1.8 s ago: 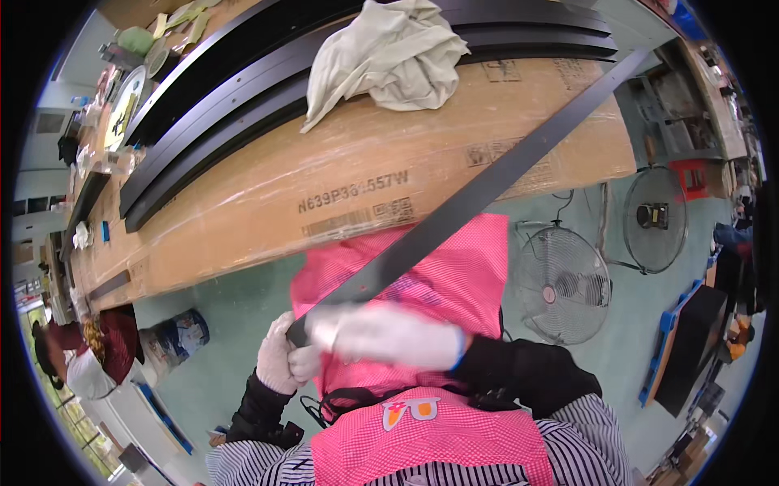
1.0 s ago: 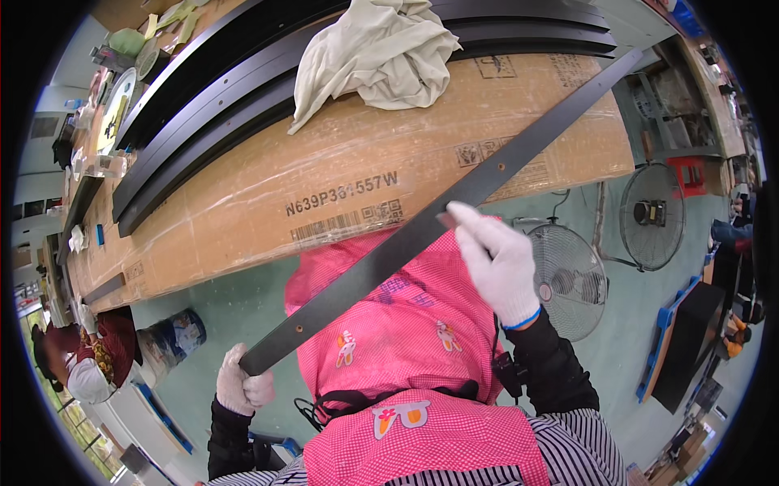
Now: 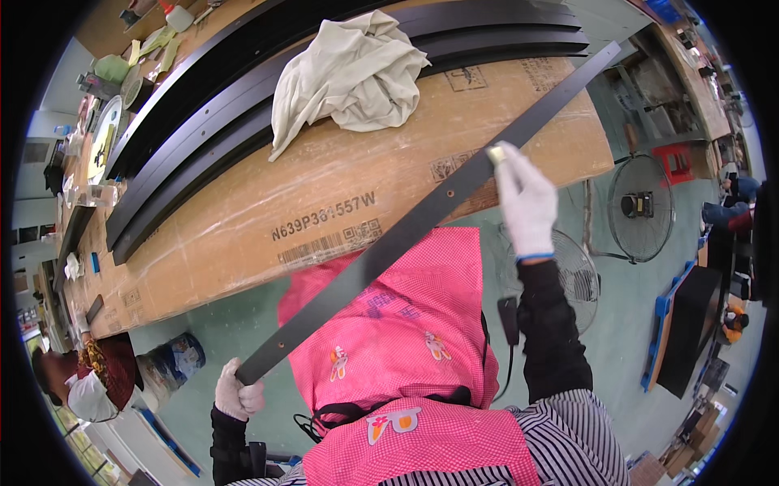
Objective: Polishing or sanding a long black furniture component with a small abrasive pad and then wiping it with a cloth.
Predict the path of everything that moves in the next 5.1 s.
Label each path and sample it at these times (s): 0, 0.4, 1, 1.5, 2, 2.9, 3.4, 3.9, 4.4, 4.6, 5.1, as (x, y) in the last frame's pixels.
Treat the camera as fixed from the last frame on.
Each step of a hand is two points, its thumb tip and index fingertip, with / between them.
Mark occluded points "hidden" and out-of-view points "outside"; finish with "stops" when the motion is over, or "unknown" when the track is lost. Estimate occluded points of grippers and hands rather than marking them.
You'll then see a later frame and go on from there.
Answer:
long black strip: (408, 230) (406, 224) (404, 220) (413, 209) (433, 191) (426, 198) (426, 199) (425, 198) (427, 195) (415, 206) (407, 222)
small abrasive pad: (495, 154) (444, 187) (468, 168) (474, 164) (523, 117) (492, 142) (485, 148) (481, 155) (505, 135) (438, 176) (431, 185)
left hand: (235, 356)/(260, 370) (237, 344)/(257, 357) (222, 347)/(244, 354) (267, 333)/(252, 302) (360, 269)/(357, 232) (336, 299)/(312, 270) (335, 298)/(313, 270) (335, 298)/(313, 270) (338, 294)/(315, 268) (336, 299)/(313, 274) (319, 319)/(297, 294)
right hand: (482, 178)/(480, 161) (455, 204)/(452, 184) (477, 182)/(477, 165) (477, 181)/(478, 164) (520, 129)/(518, 120) (503, 150)/(500, 138) (502, 152)/(498, 139) (498, 159)/(493, 145) (512, 143)/(510, 130) (450, 197)/(448, 183) (458, 196)/(453, 183)

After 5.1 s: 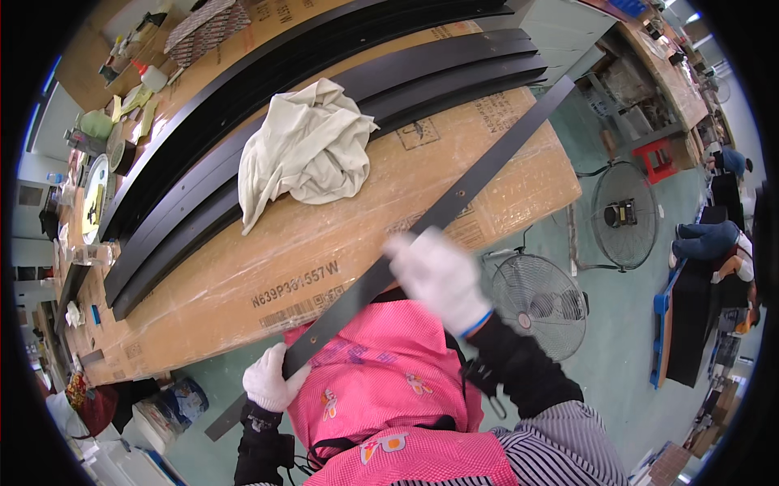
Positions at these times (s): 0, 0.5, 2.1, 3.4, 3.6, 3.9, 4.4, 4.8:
long black strip: (380, 275) (385, 268) (377, 267) (363, 249) (359, 256) (365, 265) stops
small abrasive pad: (391, 247) (422, 219) (495, 164) (543, 133) (506, 140) (499, 136) (487, 131) (473, 155)
left hand: (306, 370)/(283, 348) (266, 403)/(245, 384) (220, 436)/(207, 415) (217, 425)/(217, 413) (241, 446)/(236, 436) (246, 456)/(235, 447) (248, 449)/(240, 442) (244, 446)/(239, 439)
right hand: (417, 254)/(411, 242) (443, 232)/(439, 218) (501, 178)/(496, 169) (550, 134)/(550, 133) (510, 149)/(507, 142) (469, 160)/(466, 160) (492, 140)/(490, 132) (480, 163)/(475, 155)

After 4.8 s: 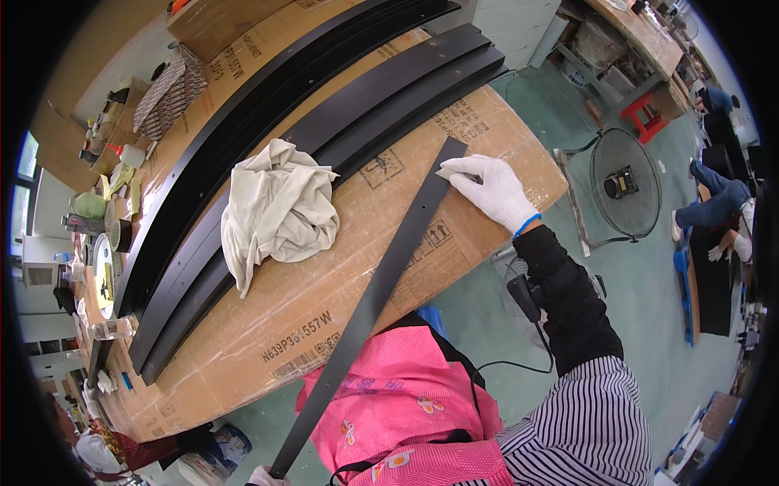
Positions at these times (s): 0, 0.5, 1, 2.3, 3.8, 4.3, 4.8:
long black strip: (375, 295) (377, 296) (381, 289) (399, 280) (419, 254) (417, 258) (413, 263)
small abrasive pad: (444, 174) (449, 171) (491, 123) (416, 257) (452, 197) (444, 217) (452, 212)
left hand: (286, 481)/(280, 475) (286, 476)/(280, 471) (288, 475)/(282, 472) (302, 449)/(297, 445) (340, 404)/(325, 399) (343, 403)/(325, 396) (338, 412)/(324, 399)
right hand: (453, 180)/(448, 172) (454, 176)/(452, 166) (492, 120)/(494, 119) (435, 248)/(427, 235) (459, 200)/(454, 187) (454, 223)/(451, 211) (459, 220)/(457, 204)

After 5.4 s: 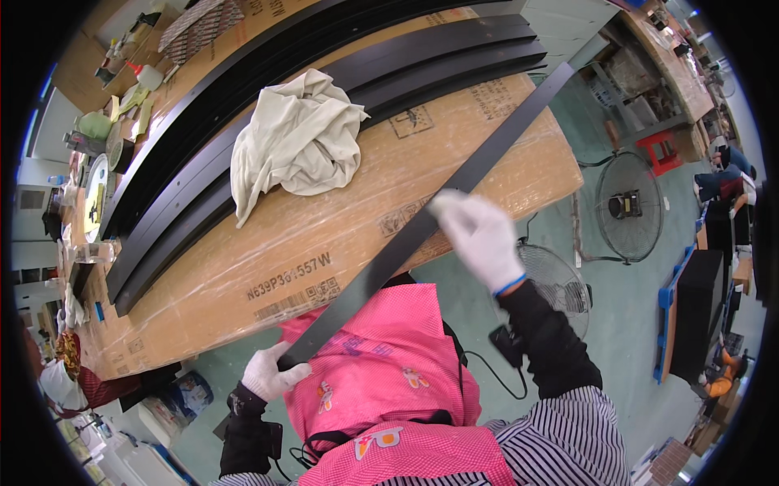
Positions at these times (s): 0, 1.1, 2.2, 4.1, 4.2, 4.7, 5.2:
long black strip: (409, 238) (417, 233) (418, 233) (421, 238) (421, 239) (417, 244) (430, 225)
small abrasive pad: (436, 204) (463, 187) (468, 181) (439, 175) (439, 183) (435, 218) (412, 250)
left hand: (310, 369)/(297, 362) (316, 369)/(300, 362) (316, 371)/(300, 362) (315, 392)/(302, 364) (307, 399)/(293, 374) stops
right hand: (445, 217)/(437, 205) (475, 193)/(472, 181) (477, 190)/(475, 179) (453, 198)/(447, 190) (380, 303)/(373, 299) (445, 225)/(444, 209) (424, 254)/(418, 240)

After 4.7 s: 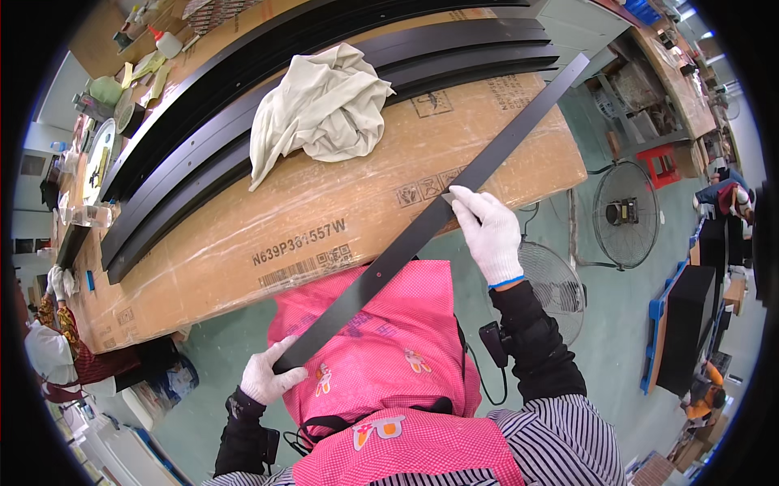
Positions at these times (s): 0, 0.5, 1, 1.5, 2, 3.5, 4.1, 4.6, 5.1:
long black strip: (425, 226) (438, 209) (432, 212) (428, 211) (429, 212) (431, 212) (453, 192) (428, 219) (440, 202)
small abrasive pad: (448, 197) (425, 225) (535, 117) (531, 114) (525, 135) (328, 265) hidden hidden (424, 219)
left hand: (306, 375)/(292, 337) (303, 381)/(288, 346) (275, 399)/(264, 370) (273, 396)/(261, 365) (272, 396)/(260, 365) (297, 364)/(284, 333) (358, 318)/(340, 294) (317, 356)/(299, 331) (351, 317)/(333, 290)
right hand: (457, 205)/(457, 189) (436, 230)/(431, 216) (537, 124)/(538, 121) (531, 120)/(533, 114) (529, 140)/(530, 133) (342, 282)/(329, 276) (346, 292)/(328, 293) (354, 304)/(342, 303) (432, 228)/(432, 210)

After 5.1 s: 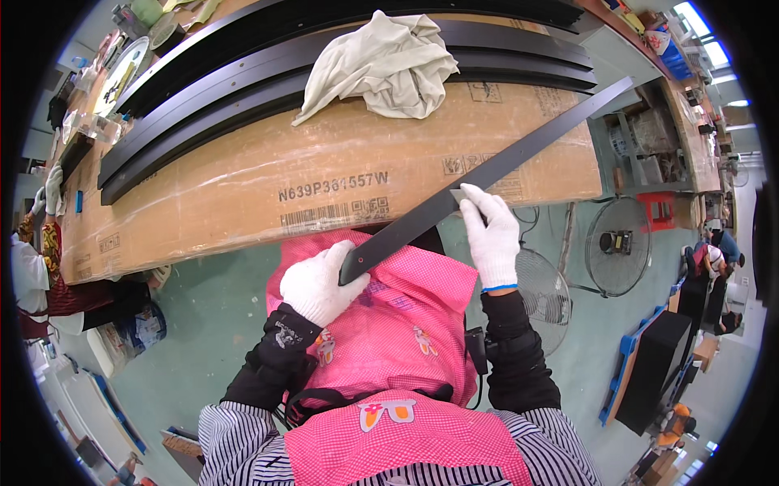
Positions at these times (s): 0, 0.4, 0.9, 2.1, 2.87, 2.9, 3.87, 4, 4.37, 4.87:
long black strip: (475, 182) (454, 196) (454, 193) (448, 202) (446, 202) (446, 202) (477, 182) (507, 163) (494, 164) (493, 157)
small abrasive pad: (458, 194) (441, 207) (441, 200) (383, 239) (346, 259) (344, 262) (432, 181) (444, 171) hidden hidden
left hand: (364, 279)/(350, 248) (326, 305)/(313, 265) (332, 302)/(320, 263) (350, 295)/(335, 260) (349, 294)/(340, 252) (348, 294)/(340, 253) (336, 297)/(324, 261) (342, 301)/(326, 262) (337, 293)/(325, 259) (309, 274)/(305, 257)
right hand: (464, 205)/(467, 188) (452, 213)/(451, 197) (450, 208)/(447, 197) (392, 250)/(389, 231) (350, 280)/(343, 265) (353, 273)/(349, 257) (552, 142)/(551, 141) (453, 175)/(451, 167) (525, 133)/(511, 125) (341, 231)/(321, 239)

